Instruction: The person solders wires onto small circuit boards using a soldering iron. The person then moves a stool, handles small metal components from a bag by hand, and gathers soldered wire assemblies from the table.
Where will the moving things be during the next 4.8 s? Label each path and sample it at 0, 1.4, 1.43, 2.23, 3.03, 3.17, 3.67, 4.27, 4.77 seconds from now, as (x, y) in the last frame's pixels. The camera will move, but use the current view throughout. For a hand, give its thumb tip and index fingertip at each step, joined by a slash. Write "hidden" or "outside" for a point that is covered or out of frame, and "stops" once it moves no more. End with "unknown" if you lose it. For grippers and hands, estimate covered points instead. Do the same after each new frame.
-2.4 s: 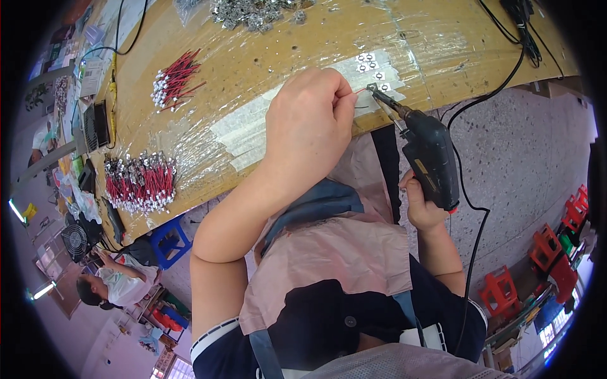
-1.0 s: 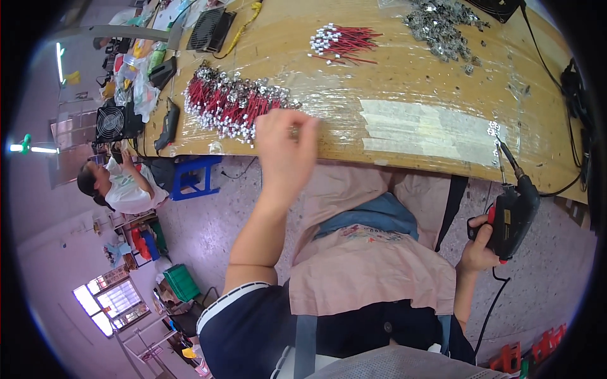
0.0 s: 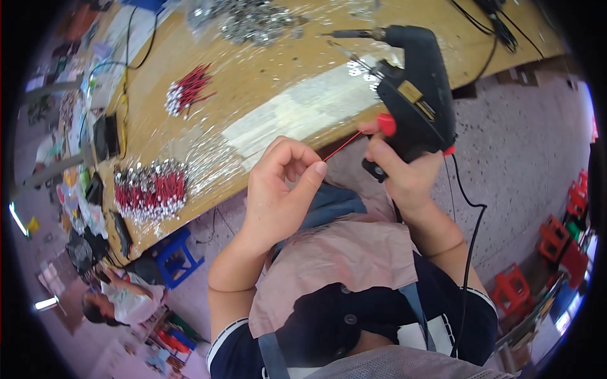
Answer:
black soldering gun with red trigger: (417, 90) (435, 160) (435, 161) (438, 166) (440, 140) (443, 142) (420, 120) (432, 110) (439, 119)
red and black wire with white plug: (340, 148) (371, 105) (371, 105) (375, 105) (186, 160) hidden hidden hidden hidden
red and black wire with white plug: hidden hidden hidden hidden (210, 97) (207, 97) (306, 146) (374, 154) (368, 108)
small square circuit board: hidden (386, 99) (386, 99) (386, 99) (178, 162) hidden hidden hidden hidden
left hand: (321, 167)/(313, 165) (365, 111)/(358, 113) (365, 111)/(357, 113) (366, 111)/(359, 112) (190, 149)/(185, 152) (195, 117)/(187, 120) (289, 163)/(278, 162) (371, 161)/(366, 155) (360, 109)/(355, 109)
right hand: (373, 143)/(380, 122) (411, 187)/(415, 180) (411, 187)/(415, 179) (415, 187)/(419, 175) (419, 167)/(423, 154) (422, 170)/(425, 157) (383, 164)/(388, 136) (384, 151)/(393, 139) (399, 147)/(403, 136)

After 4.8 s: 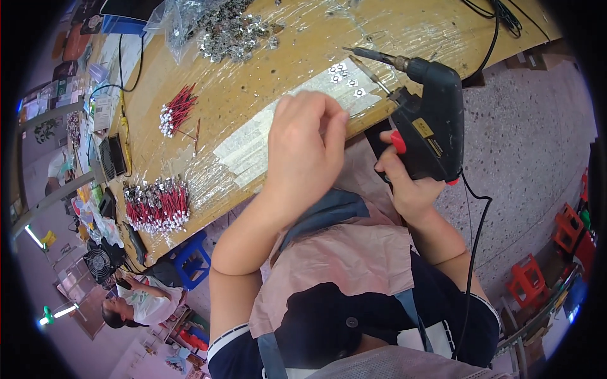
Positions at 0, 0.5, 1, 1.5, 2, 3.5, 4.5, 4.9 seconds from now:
black soldering gun with red trigger: (431, 118) (434, 150) (431, 149) (432, 149) (452, 150) (413, 96) (432, 138) (430, 138)
red and black wire with white plug: (349, 115) (350, 100) (351, 99) (352, 99) (352, 99) hidden hidden hidden
red and black wire with white plug: (197, 135) (197, 135) (197, 135) (197, 135) (197, 135) (343, 153) (336, 89) (337, 88)
left hand: (339, 116)/(333, 118) (340, 105)/(332, 107) (340, 104)/(332, 107) (342, 104)/(334, 107) (343, 102)/(336, 107) (327, 169)/(324, 163) (330, 93)/(321, 90) (332, 94)/(325, 94)
right hand: (388, 152)/(392, 140) (408, 179)/(411, 165) (408, 179)/(414, 166) (412, 180)/(415, 168) (421, 176)/(421, 169) (363, 149)/(371, 130) (410, 170)/(413, 161) (409, 170)/(413, 160)

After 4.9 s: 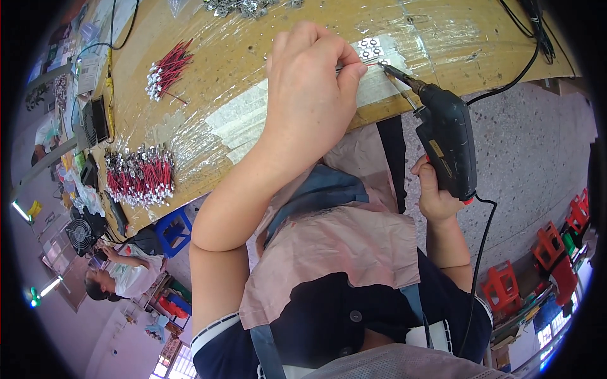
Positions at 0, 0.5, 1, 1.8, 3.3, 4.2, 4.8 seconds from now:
black soldering gun with red trigger: (446, 135) (453, 139) (457, 141) (459, 141) (448, 136) (482, 122) (487, 121)
red and black wire with white plug: (358, 64) (360, 64) (361, 65) (362, 64) (361, 69) (354, 76) (352, 76)
right hand: (419, 164)/(424, 155) (428, 164)/(436, 145) (429, 167)/(436, 144) (430, 165)/(440, 143) (423, 163)/(427, 153) (493, 146)/(469, 119) (497, 145)/(476, 119)

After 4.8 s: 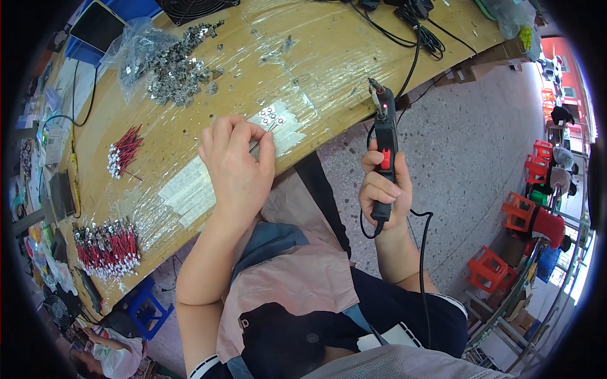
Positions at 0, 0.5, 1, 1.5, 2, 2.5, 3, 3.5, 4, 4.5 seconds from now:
black soldering gun with red trigger: (385, 137) (381, 136) (384, 133) (375, 129) (345, 130) (339, 126) (361, 142) (348, 155) (346, 156) (353, 156)
red and black wire with white plug: (261, 140) (260, 140) (237, 164) hidden hidden hidden hidden hidden hidden hidden
red and black wire with white plug: (132, 175) (132, 175) (132, 175) (132, 175) (218, 182) (292, 189) (249, 136) (252, 132) stops
small square circuit board: (278, 122) (277, 122) (251, 145) hidden hidden hidden hidden hidden hidden hidden
right hand: (402, 153)/(374, 140) (399, 151)/(371, 138) (400, 151)/(373, 138) (387, 150)/(361, 132) (323, 189)/(315, 169) (298, 181)/(307, 165) (335, 179)/(338, 164) (331, 188)/(336, 179) stops

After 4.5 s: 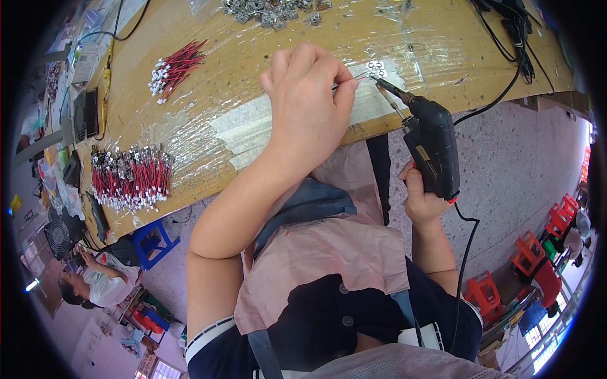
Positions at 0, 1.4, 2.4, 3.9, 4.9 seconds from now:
black soldering gun with red trigger: (432, 142) (464, 156) (454, 122) (433, 134) (440, 140)
red and black wire with white plug: hidden (164, 121) (361, 97) (354, 72) hidden
left hand: (345, 87)/(342, 86) (180, 118)/(175, 116) (359, 105)/(353, 107) (348, 78)/(337, 78) (163, 120)/(155, 119)
right hand: (406, 168)/(411, 158) (429, 173)/(436, 149) (394, 148)/(417, 127) (402, 162)/(411, 152) (409, 160)/(416, 144)

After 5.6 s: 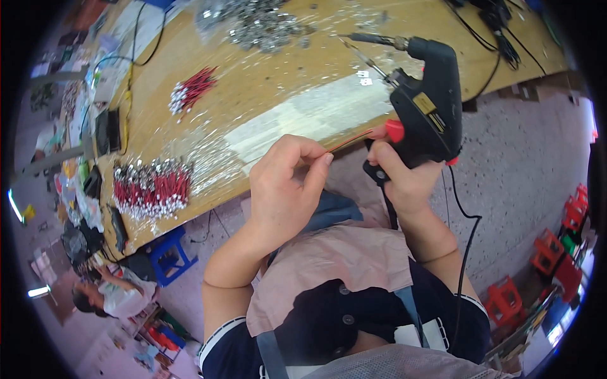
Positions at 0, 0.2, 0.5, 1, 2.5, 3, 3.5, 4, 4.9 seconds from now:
black soldering gun with red trigger: (427, 102) (444, 104) (451, 110) (437, 139) (449, 144) (449, 142) (449, 142) (433, 101) (428, 135)
red and black wire with white plug: (349, 142) (366, 150) (384, 144) (356, 89) (356, 88) (190, 186) hidden hidden hidden
red and black wire with white plug: hidden hidden hidden hidden hidden hidden (203, 97) (366, 150) (351, 81)
small square circuit board: (365, 81) (365, 81) (365, 81) (365, 81) (370, 82) (189, 165) hidden hidden hidden
left hand: (327, 158)/(319, 157) (351, 162)/(344, 156) (380, 155)/(374, 148) (352, 91)/(344, 90) (350, 89)/(340, 90) (204, 180)/(197, 181) (197, 125)/(191, 126) (358, 159)/(353, 160) (343, 81)/(336, 79)
right hand: (376, 144)/(384, 128) (389, 141)/(399, 131) (391, 146)/(403, 131) (405, 166)/(409, 161) (421, 166)/(424, 158) (425, 161)/(430, 148) (422, 162)/(433, 143) (385, 141)/(393, 129) (402, 164)/(405, 157)

